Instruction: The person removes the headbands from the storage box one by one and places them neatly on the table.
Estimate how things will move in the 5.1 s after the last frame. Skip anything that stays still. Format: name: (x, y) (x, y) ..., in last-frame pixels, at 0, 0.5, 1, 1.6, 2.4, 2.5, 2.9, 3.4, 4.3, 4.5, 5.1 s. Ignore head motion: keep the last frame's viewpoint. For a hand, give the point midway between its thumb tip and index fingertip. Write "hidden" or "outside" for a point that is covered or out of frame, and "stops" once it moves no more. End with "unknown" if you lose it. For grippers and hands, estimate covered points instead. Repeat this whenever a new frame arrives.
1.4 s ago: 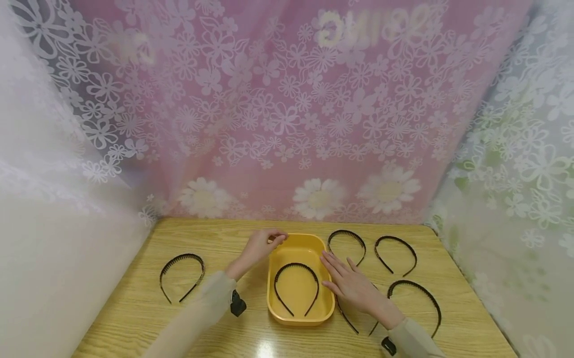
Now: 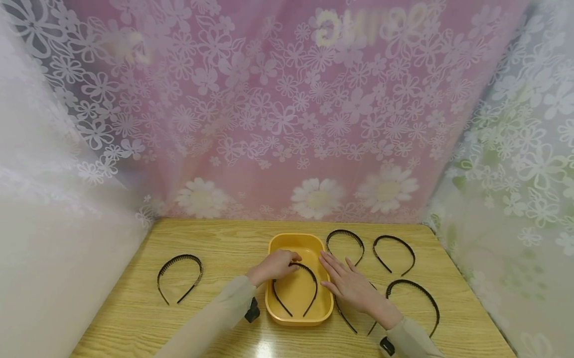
black toothed headband: (295, 288) (294, 293) (294, 291) (295, 289) (295, 271) (293, 268) (284, 260) (261, 257) (236, 263) (236, 266) (239, 272)
left hand: (307, 264) (305, 268) (304, 266) (307, 264) (301, 243) (298, 241) (288, 234) (266, 230) (242, 236) (244, 240) (249, 247)

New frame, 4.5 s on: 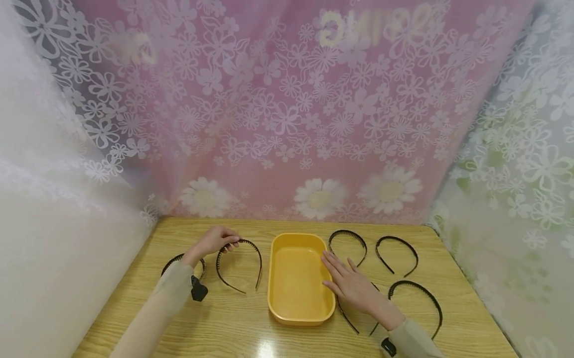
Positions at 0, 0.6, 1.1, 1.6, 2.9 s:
left hand: (247, 239) (252, 246) (251, 251) (252, 254) (261, 243)

